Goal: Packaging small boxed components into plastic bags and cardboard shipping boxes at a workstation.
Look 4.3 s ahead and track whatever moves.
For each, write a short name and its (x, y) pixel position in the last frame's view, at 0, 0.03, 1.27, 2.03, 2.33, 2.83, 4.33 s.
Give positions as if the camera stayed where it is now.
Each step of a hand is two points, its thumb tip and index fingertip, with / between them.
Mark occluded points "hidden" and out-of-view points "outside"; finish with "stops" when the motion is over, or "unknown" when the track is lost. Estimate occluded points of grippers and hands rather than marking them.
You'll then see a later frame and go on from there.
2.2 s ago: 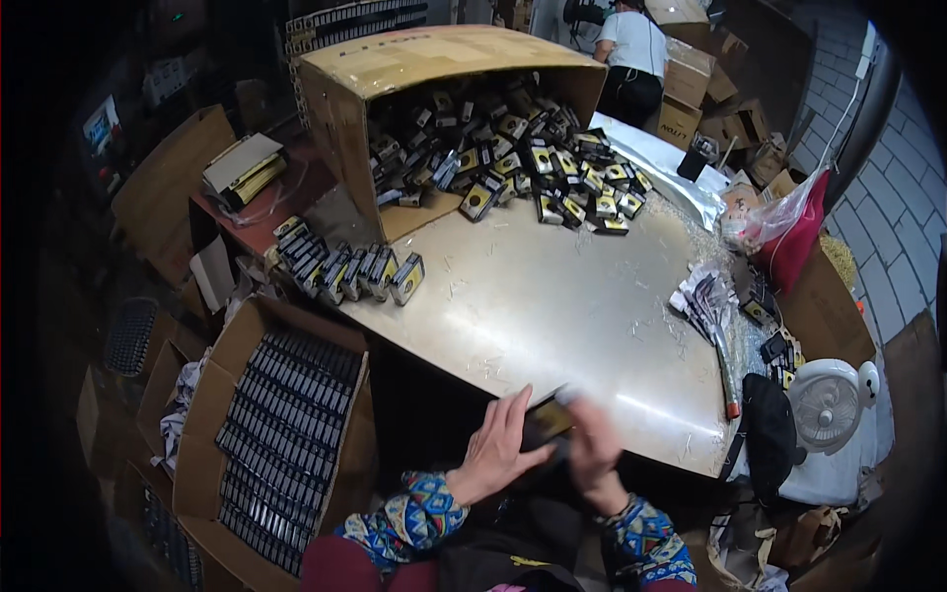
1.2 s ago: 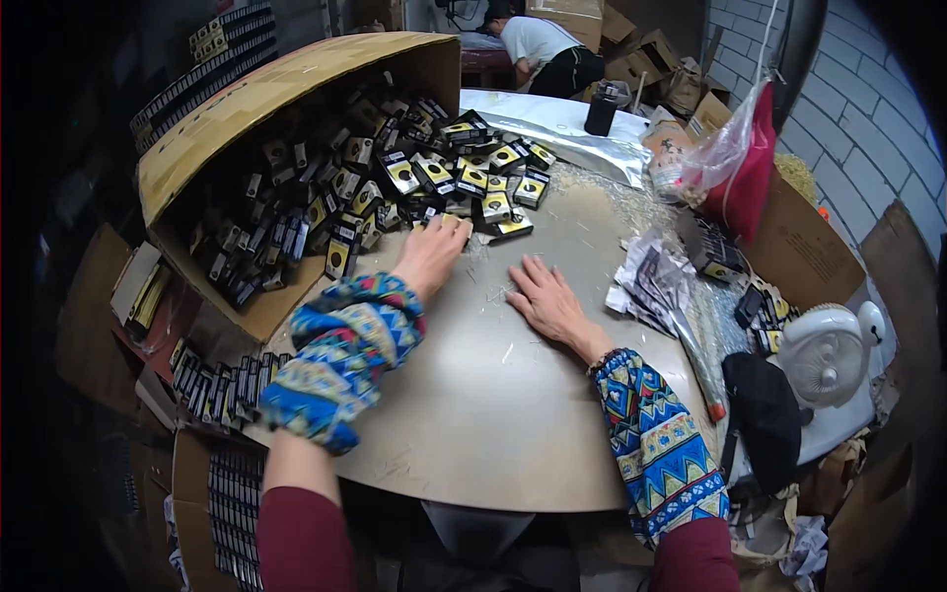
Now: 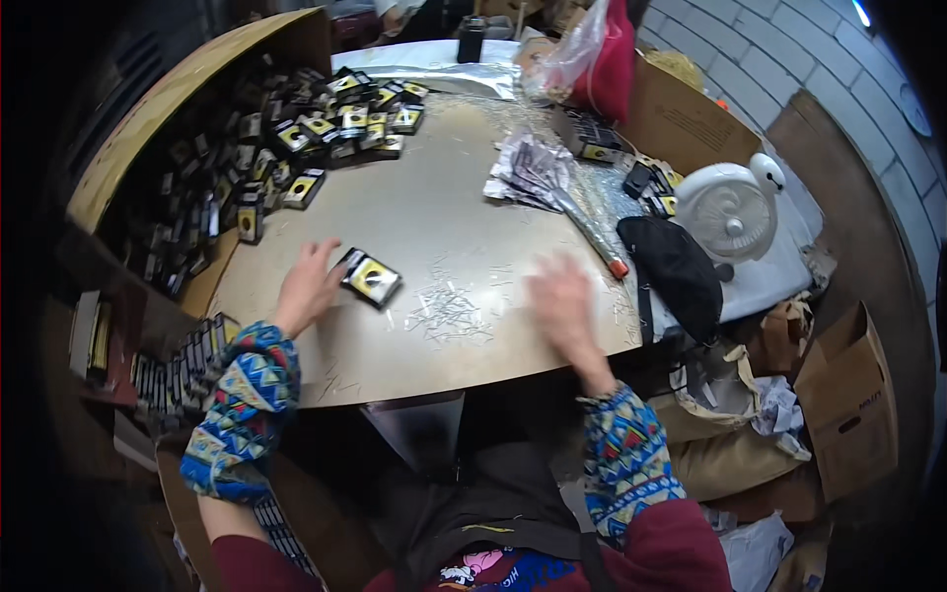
small black and yellow box: (370, 277) (377, 274) (417, 520) (438, 492) (442, 492) (433, 489) (399, 456)
bunch of silver paper clips: (448, 312) (448, 312) (448, 312) (426, 309) (413, 354) (460, 455) (445, 401)
left hand: (352, 274)/(345, 260) (353, 271)/(349, 253) (416, 496)/(419, 487) (436, 468)/(439, 460) (444, 468)/(442, 459) (457, 479)/(439, 461) (446, 456)/(384, 421)
right hand: (498, 297)/(505, 268) (530, 295)/(543, 268) (428, 484)/(433, 492) (432, 309)/(433, 282) (384, 366)/(379, 334) (441, 428)/(416, 415) (436, 420)/(431, 411)

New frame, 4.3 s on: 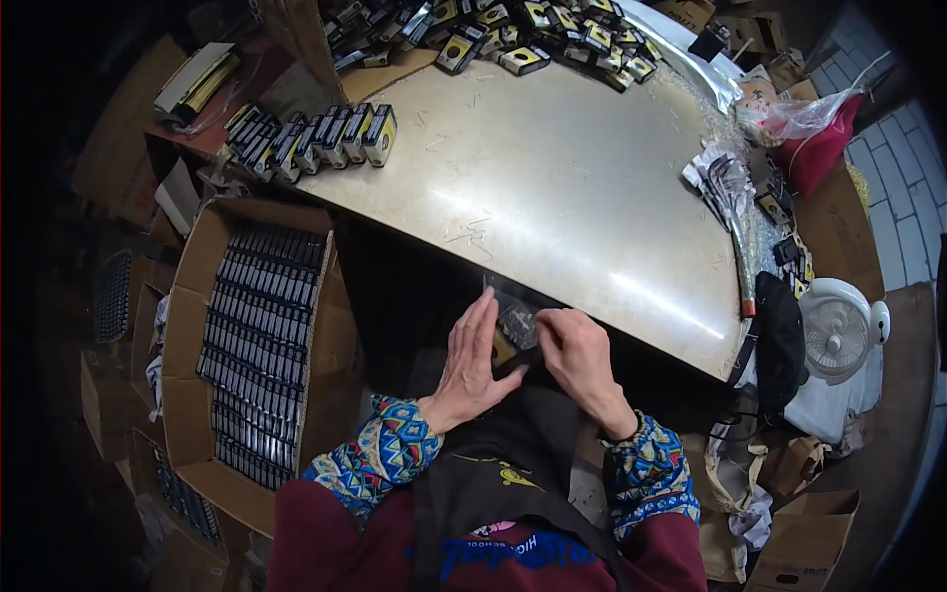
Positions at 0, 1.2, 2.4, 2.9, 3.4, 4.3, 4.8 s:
small black and yellow box: (507, 339) (502, 325) (501, 326) (499, 330) (505, 310) (383, 127) (388, 146)
hand rake with orange-tipped handle: (738, 244) (738, 244) (738, 244) (738, 244) (738, 244) (738, 244) (683, 187)
crumpled printed white sheet: (721, 181) (721, 181) (721, 181) (721, 181) (721, 181) (721, 181) (670, 146)
left hand: (516, 368)/(492, 299) (525, 344)/(497, 287) (514, 337)/(493, 294) (504, 341)/(491, 301) (507, 324)/(496, 300) (419, 166)/(408, 121) (593, 194)/(617, 149)
right hand: (538, 329)/(538, 317) (523, 331)/(525, 299) (513, 330)/(514, 306) (511, 333)/(510, 314) (515, 325)/(516, 309) (663, 231)/(674, 214) (685, 225)/(691, 215)

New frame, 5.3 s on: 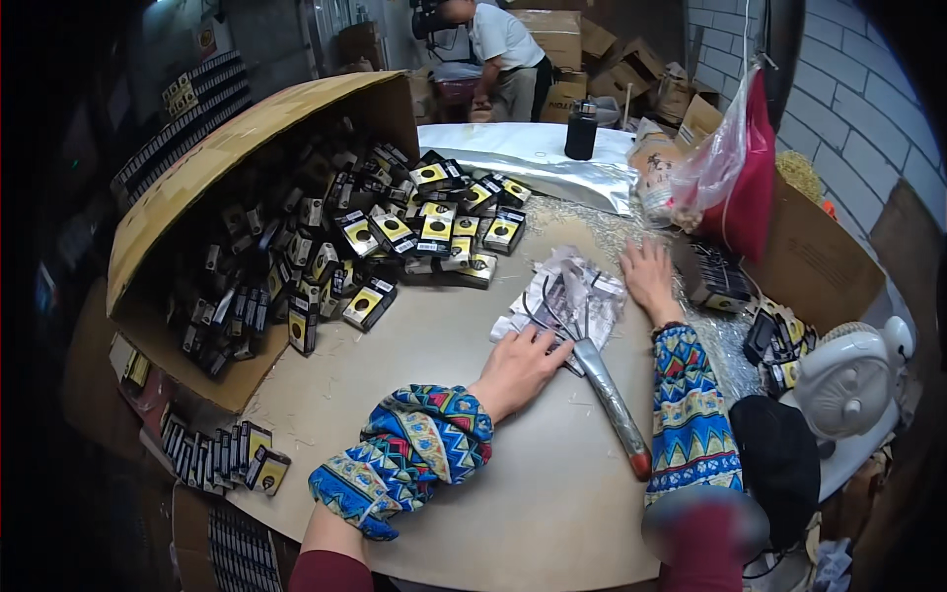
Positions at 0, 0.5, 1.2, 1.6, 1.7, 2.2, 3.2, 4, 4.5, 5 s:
small black and yellow box: hidden (423, 245) (423, 502) (437, 513) (433, 516) outside outside outside outside outside
hand rake with orange-tipped handle: (595, 367) (486, 353) stops
crumpled printed white sheet: (562, 306) (533, 304) stops
bunch of silver paper clips: (621, 240) (641, 314) (580, 358) (525, 440) (505, 461) (486, 500) outside outside outside (429, 588)
left hand: (546, 366)/(566, 345) (436, 258)/(419, 230) (439, 525)/(398, 467) (439, 531)/(408, 485) (439, 538)/(411, 497) (383, 588)/(388, 575) outside outside outside outside/(411, 572)
right hand: (621, 261)/(627, 240) (627, 338)/(631, 314) (547, 382)/(558, 360) (497, 488)/(493, 466) (491, 503)/(486, 481) (477, 477)/(478, 439) (456, 562)/(454, 529) outside outside outside

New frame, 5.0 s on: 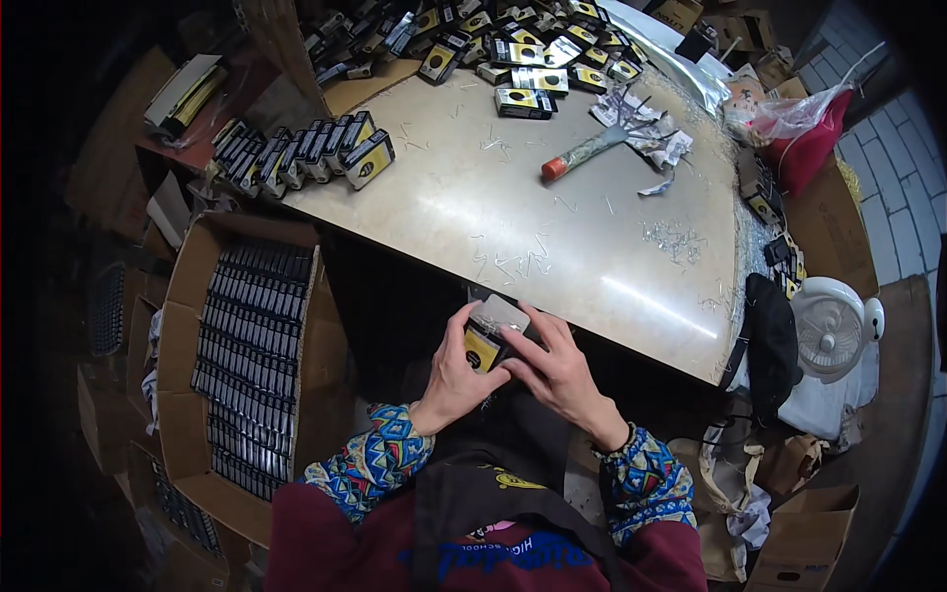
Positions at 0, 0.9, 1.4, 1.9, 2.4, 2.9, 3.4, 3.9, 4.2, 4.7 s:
small black and yellow box: (487, 339) (501, 337) (505, 335) (506, 334) (501, 341) (500, 343) (501, 228) (457, 209) (431, 198) (389, 181)
small black and yellow box: (524, 104) (524, 104) (524, 104) (524, 104) (524, 104) (524, 104) (524, 104) (518, 103) (529, 112) (489, 214)
hand rake with orange-tipped handle: (599, 142) (599, 142) (599, 142) (599, 142) (599, 142) (599, 142) (599, 142) (637, 146) (678, 157) (678, 157)
crumpled printed white sheet: (644, 126) (644, 126) (644, 126) (644, 126) (644, 126) (644, 126) (644, 126) (652, 112) stops
bunch of silver paper clips: (490, 323) (502, 321) (510, 325) hidden hidden hidden hidden hidden hidden hidden
bunch of silver paper clips: (673, 240) (673, 240) (673, 240) (673, 240) (673, 240) (673, 240) (673, 240) (673, 240) (649, 236) (617, 246)
left hand: (507, 362)/(474, 304) (514, 359)/(483, 296) (513, 359)/(489, 294) (516, 354)/(494, 293) (508, 354)/(490, 306) (515, 356)/(495, 311) (480, 237)/(482, 197) (513, 122)/(509, 87) (528, 125)/(515, 97) (491, 190)/(499, 195)
right hand: (517, 357)/(513, 328) (521, 320)/(538, 287) (542, 319)/(541, 308) (521, 342)/(520, 317) (510, 340)/(510, 321) (515, 351)/(515, 335) (554, 253)/(557, 225) (624, 210)/(621, 196) (656, 247)/(668, 229) (651, 251)/(667, 231)

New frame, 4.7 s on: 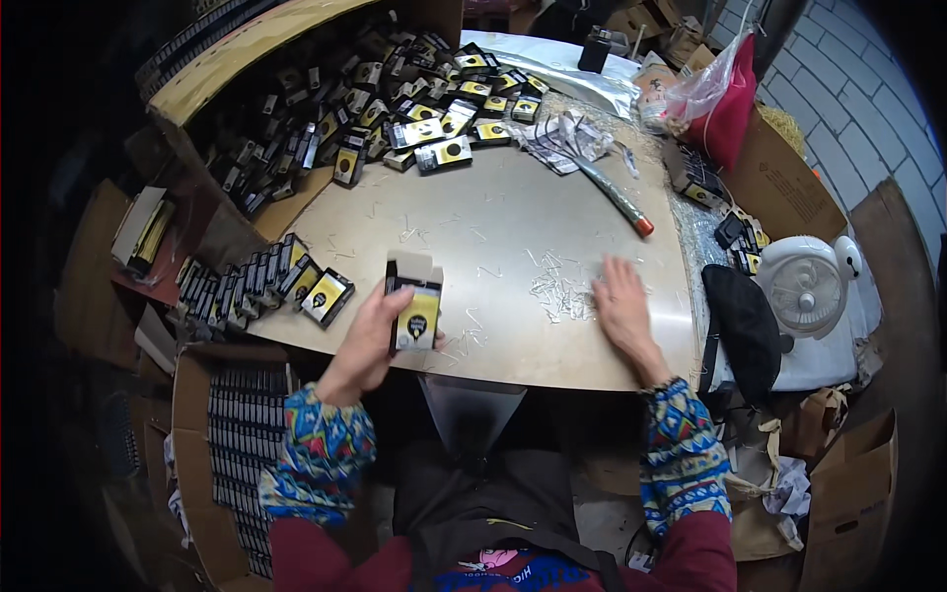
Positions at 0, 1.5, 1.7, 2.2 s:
small black and yellow box: (416, 308) (465, 475) (468, 473) (444, 471)
bunch of silver paper clips: (562, 289) (453, 416) (483, 445) (451, 465)
left hand: (410, 286)/(424, 284) (464, 457)/(468, 449) (477, 466)/(466, 449) (460, 483)/(438, 447)
right hand: (595, 283)/(608, 257) (447, 383)/(444, 349) (486, 402)/(467, 383) (471, 457)/(461, 439)

